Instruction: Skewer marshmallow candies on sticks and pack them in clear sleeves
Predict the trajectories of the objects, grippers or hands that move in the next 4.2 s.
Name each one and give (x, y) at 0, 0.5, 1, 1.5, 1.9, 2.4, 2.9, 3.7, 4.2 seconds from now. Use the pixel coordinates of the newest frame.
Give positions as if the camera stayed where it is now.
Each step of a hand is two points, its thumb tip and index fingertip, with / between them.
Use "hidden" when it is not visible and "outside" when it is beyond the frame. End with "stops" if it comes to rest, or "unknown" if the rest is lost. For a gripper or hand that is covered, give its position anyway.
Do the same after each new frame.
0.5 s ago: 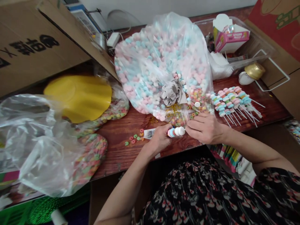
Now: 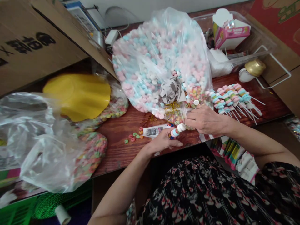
marshmallow skewer with white and blue candies: (177, 131) (180, 134) (171, 152) (174, 137) (171, 139) (161, 152) (162, 156) (143, 155) (132, 155)
clear printed candy sleeve: (172, 136) (176, 139) (169, 153) (173, 138) (170, 143) (161, 155) (161, 157) (144, 158) (133, 158)
left hand: (183, 144)/(177, 139) (184, 153)/(181, 142) (189, 151)/(189, 141) (177, 131)/(178, 138) (170, 129)/(170, 119) (167, 139)/(168, 144) (175, 145)/(174, 151) (162, 152)/(162, 157) (130, 145)/(132, 145)
right hand: (190, 122)/(191, 125) (194, 121)/(196, 124) (184, 138)/(186, 140) (180, 126)/(174, 129) (174, 129)/(176, 129) (171, 137)/(165, 135) (174, 140)/(176, 140) (167, 144)/(170, 147) (146, 120)/(146, 120)

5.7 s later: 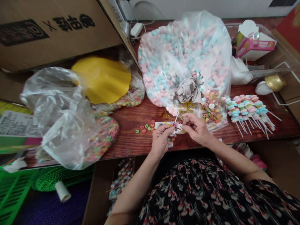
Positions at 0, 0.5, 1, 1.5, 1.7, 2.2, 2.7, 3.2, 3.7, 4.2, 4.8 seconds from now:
marshmallow skewer with white and blue candies: (171, 137) (178, 141) (172, 158) (176, 144) (176, 140) (178, 128) (132, 182) hidden hidden hidden hidden
clear printed candy sleeve: (170, 140) (177, 143) (170, 158) (173, 147) (175, 142) (178, 130) (131, 183) hidden hidden hidden hidden
gold twist tie: (180, 124) (184, 134) hidden hidden hidden hidden (138, 175) hidden hidden hidden hidden
left hand: (175, 128)/(174, 130) (183, 137)/(182, 139) (183, 164)/(184, 161) (180, 154)/(175, 153) (181, 133)/(182, 132) (184, 135)/(172, 109) (136, 181)/(140, 179) (175, 129)/(176, 129) (172, 128)/(174, 127) (174, 130)/(175, 127) (173, 127)/(174, 128)
right hand: (183, 127)/(178, 118) (185, 135)/(186, 137) (188, 160)/(191, 158) (182, 151)/(184, 149) (183, 121)/(185, 123) (181, 129)/(181, 133) (160, 163)/(160, 157) (207, 133)/(204, 134) (258, 116)/(255, 115) (256, 116)/(255, 116) (251, 121)/(249, 116)

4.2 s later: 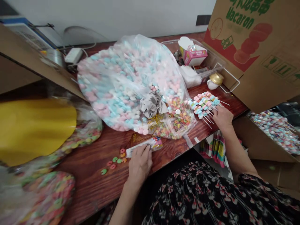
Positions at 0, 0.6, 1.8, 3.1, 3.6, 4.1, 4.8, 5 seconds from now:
marshmallow skewer with pink and blue candies: hidden (200, 106) (160, 144) (160, 142) (164, 139) (159, 133) (158, 142) (159, 143)
clear printed candy sleeve: (144, 147) (147, 148) (140, 150) (149, 152) (153, 150) (148, 139) (149, 154) (150, 159)
left hand: (150, 151)/(151, 146) (148, 148)/(150, 148) (150, 149)/(152, 141) (166, 153)/(160, 135) (165, 151)/(163, 142) (161, 143)/(152, 136) (161, 157)/(158, 153) (166, 159)/(158, 155)
right hand: (215, 110)/(215, 109) (210, 116)/(209, 112) (176, 141)/(173, 141) (170, 132)/(164, 141) (176, 130)/(170, 132) unknown

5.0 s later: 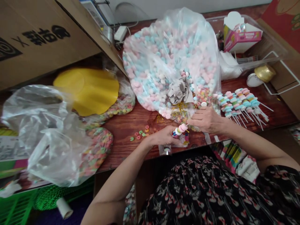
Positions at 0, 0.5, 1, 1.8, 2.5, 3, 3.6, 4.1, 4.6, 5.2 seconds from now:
marshmallow skewer with pink and blue candies: (180, 129) (181, 131) (182, 128) (181, 133) (183, 135) (184, 136) (183, 131) (178, 119) (169, 119) (164, 117)
clear printed candy sleeve: (171, 141) (173, 144) (177, 132) (174, 138) (176, 140) (178, 142) (178, 135) (161, 116) (148, 112) (158, 115)
left hand: (184, 146)/(177, 139) (185, 153)/(179, 142) (184, 140)/(182, 127) (185, 147)/(184, 139) (186, 152)/(185, 144) (185, 157)/(183, 148) (184, 141)/(183, 136) (179, 139)/(179, 130) (152, 109)/(155, 117) (170, 114)/(166, 119)
right hand: (192, 124)/(188, 123) (192, 120)/(190, 122) (196, 123)/(195, 123) (196, 124)/(194, 125) (198, 125)/(196, 128) (199, 127)/(196, 127) (201, 123)/(199, 125) (195, 125)/(193, 129) (184, 127)/(182, 134) (178, 126)/(179, 130)

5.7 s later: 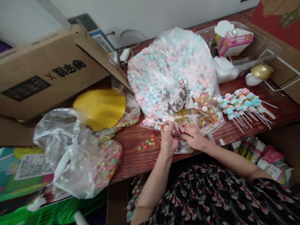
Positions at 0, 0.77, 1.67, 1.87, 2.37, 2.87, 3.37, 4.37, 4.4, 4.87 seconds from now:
marshmallow skewer with pink and blue candies: (165, 128) (164, 128) hidden hidden (146, 138) (132, 133) (126, 130) (137, 130) (140, 129) (164, 124)
clear printed candy sleeve: (161, 126) (163, 127) hidden hidden (146, 137) (132, 132) (125, 129) (136, 129) (140, 128) (164, 122)
gold twist tie: hidden hidden hidden hidden hidden hidden hidden (151, 126) (151, 127) (158, 135)
left hand: (173, 123)/(171, 130) (179, 130)/(178, 139) (182, 145)/(181, 146) (181, 150)/(183, 150) (151, 152)/(154, 152) (142, 145)/(144, 145) (137, 141)/(139, 141) (144, 141)/(147, 141) (146, 140)/(149, 140) (163, 138)/(166, 141)
right hand: (180, 135)/(181, 139) (184, 136)/(178, 138) (184, 143)/(180, 138) (185, 148)/(180, 143) (159, 127)/(158, 129) (154, 127)/(152, 128) (161, 126)/(160, 127) (153, 128)/(152, 130) (152, 128)/(151, 130) (167, 135)/(158, 135)

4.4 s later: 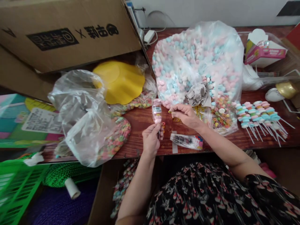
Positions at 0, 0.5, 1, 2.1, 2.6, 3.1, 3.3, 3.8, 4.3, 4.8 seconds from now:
marshmallow skewer with pink and blue candies: (157, 112) (180, 113) (184, 111) (195, 115) (206, 139) (220, 175) (221, 177) (217, 169) (191, 129) (190, 117)
clear printed candy sleeve: (157, 111) (180, 112) (184, 110) (196, 114) (207, 139) (222, 176) (223, 179) (218, 170) (191, 131) (190, 117)
gold twist tie: (171, 112) (172, 123) (177, 121) (189, 126) hidden hidden hidden hidden hidden hidden
left hand: (161, 124)/(162, 125) (177, 127)/(177, 131) (180, 123)/(180, 129) (189, 127)/(188, 133) (196, 146)/(195, 147) (200, 164)/(197, 162) (200, 167)/(197, 163) (198, 154)/(193, 149) (200, 111)/(199, 115) (186, 119)/(190, 113)
right hand: (173, 113)/(170, 115) (181, 125)/(171, 123) (186, 125)/(185, 125) (189, 127)/(189, 128) (199, 143)/(197, 144) (206, 160)/(200, 160) (207, 167)/(201, 164) (203, 155)/(205, 152) (200, 109)/(197, 114) (192, 120)/(192, 124)

